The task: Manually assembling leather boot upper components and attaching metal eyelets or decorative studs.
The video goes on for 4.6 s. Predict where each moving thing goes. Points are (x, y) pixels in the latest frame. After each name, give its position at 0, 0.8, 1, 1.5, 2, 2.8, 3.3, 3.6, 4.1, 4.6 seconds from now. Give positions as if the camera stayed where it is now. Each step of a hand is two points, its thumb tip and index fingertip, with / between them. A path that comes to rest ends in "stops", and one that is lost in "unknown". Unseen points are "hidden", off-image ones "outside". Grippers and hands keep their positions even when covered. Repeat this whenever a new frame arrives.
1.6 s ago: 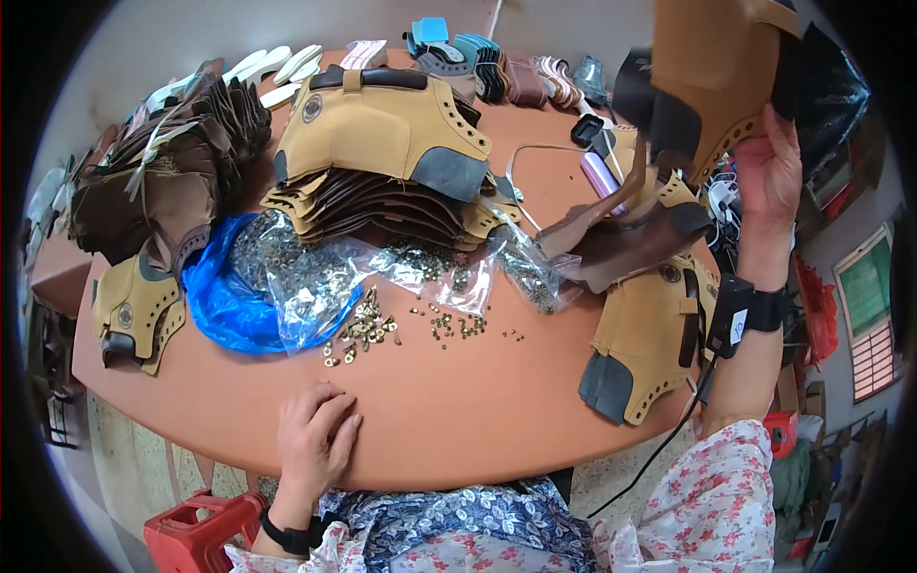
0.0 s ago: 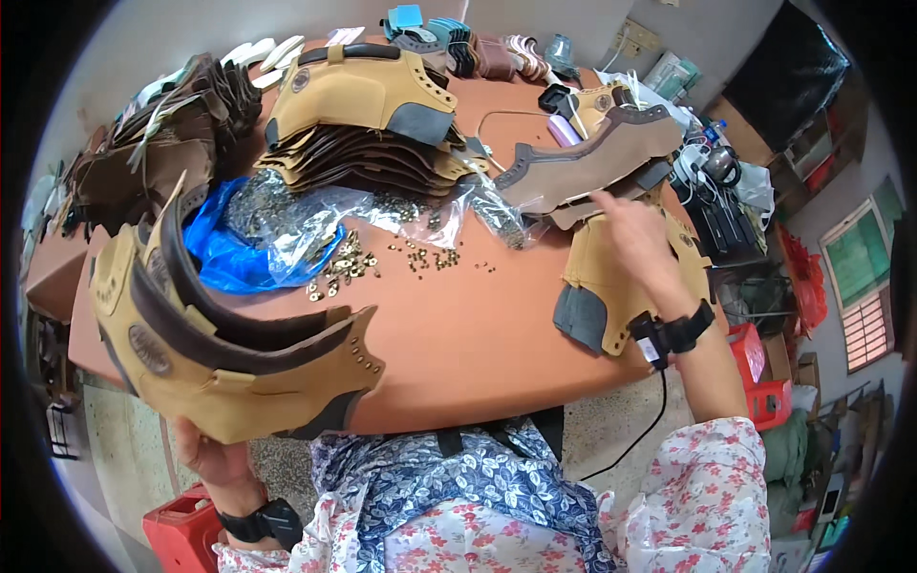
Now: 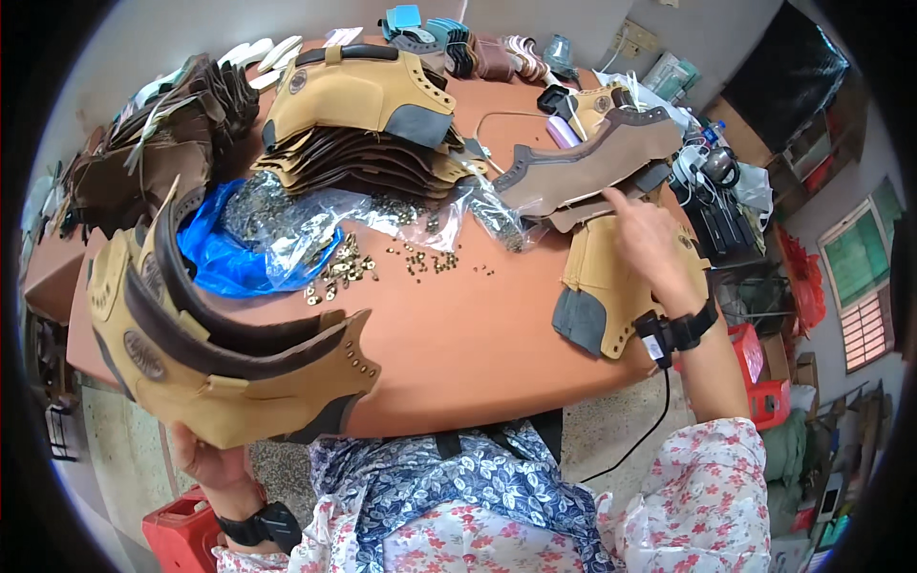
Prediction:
tan boot upper with brown lining: (218, 390) (211, 401) (209, 398) (208, 404) (212, 404) (249, 362) (248, 349) (231, 361) (311, 349) (386, 356)
tan boot upper with brown lining: (229, 329) (222, 352) (221, 347) (217, 352) (229, 357) (284, 296) (265, 314) (255, 326) (237, 345) (237, 345)
tan boot upper with brown lining: (595, 162) (569, 170) (567, 170) (556, 145) (574, 115) (498, 121) stops
left hand: (173, 429)/(177, 374) (157, 426)/(167, 367) (155, 424)/(166, 364) (157, 428)/(162, 372) (163, 429)/(170, 372) (187, 407)/(202, 349) (192, 343)/(193, 315) (164, 359)/(167, 331) (268, 408)/(276, 348) (383, 417)/(384, 369)
right hand: (620, 222)/(602, 193) (620, 198)/(594, 170) (612, 194)/(588, 174) (599, 158)/(593, 152) (619, 112)/(592, 84) (464, 316)/(441, 250) (364, 319)/(357, 287) (349, 328)/(345, 327) (474, 371)/(456, 347) (475, 394)/(457, 336)

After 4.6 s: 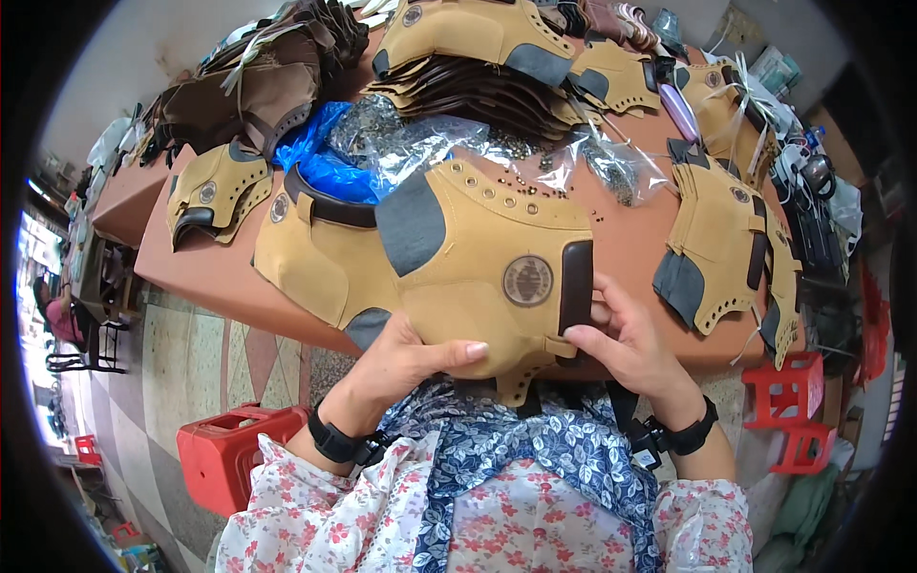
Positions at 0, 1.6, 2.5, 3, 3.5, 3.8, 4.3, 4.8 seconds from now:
tan boot upper with brown lining: (487, 279) (455, 277) (503, 325) (501, 325) (479, 352) (459, 353) (512, 338) (514, 348)
left hand: (472, 342)/(481, 294) (369, 206)/(391, 189) (481, 257)/(497, 252) (479, 249)/(495, 241) (480, 269)/(506, 254) (381, 276)/(416, 253) (517, 281)/(522, 279) (527, 291)/(521, 302)
right hand: (571, 335)/(562, 273) (667, 258)/(662, 244) (605, 218)/(606, 215) (628, 223)/(627, 220) (660, 300)/(661, 292) (674, 295)/(674, 289) (633, 238)/(632, 237) (621, 229)/(621, 223)

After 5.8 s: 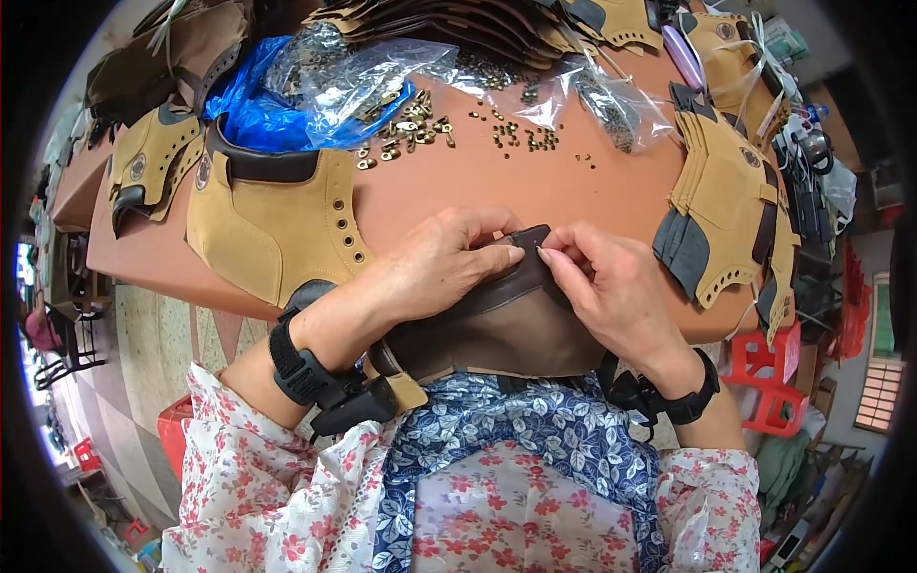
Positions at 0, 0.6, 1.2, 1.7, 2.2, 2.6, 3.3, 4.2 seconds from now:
right hand: (551, 255)/(555, 251) (538, 246)/(547, 249) (609, 173)/(613, 169) (599, 172)/(605, 172) (555, 269)/(558, 261) (551, 263)/(552, 256) (555, 259)/(558, 252) (542, 256)/(545, 254)

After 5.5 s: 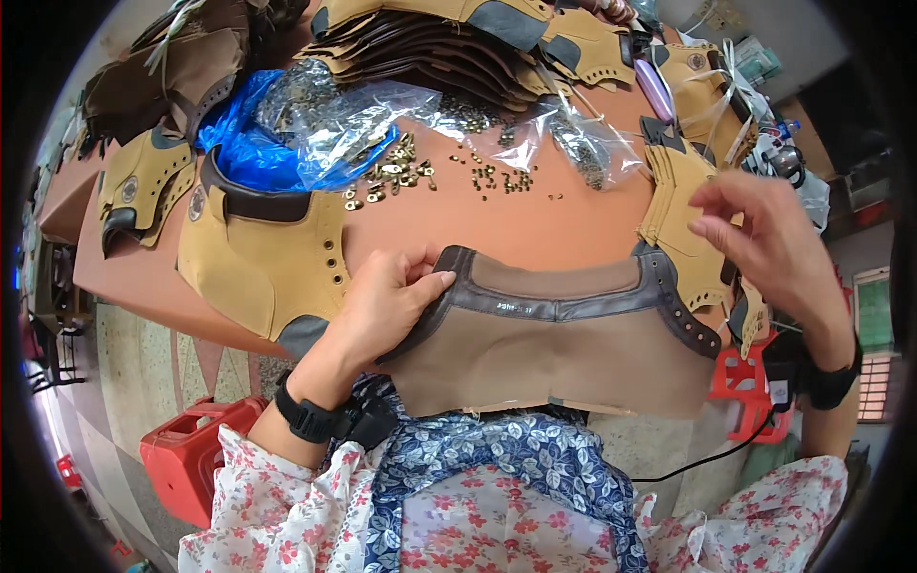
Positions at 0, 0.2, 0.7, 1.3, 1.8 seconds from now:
tan boot upper with brown lining: (537, 344) (539, 343) (523, 345) (497, 346) (492, 348)
left hand: (450, 278)/(457, 273) (451, 277)/(459, 270) (452, 278)/(458, 275) (455, 284)/(466, 259) (459, 284)/(470, 259)
right hand: (698, 224)/(703, 204) (632, 181)/(639, 172) (571, 194)/(570, 185) (522, 231)/(532, 231) (480, 259)/(483, 253)

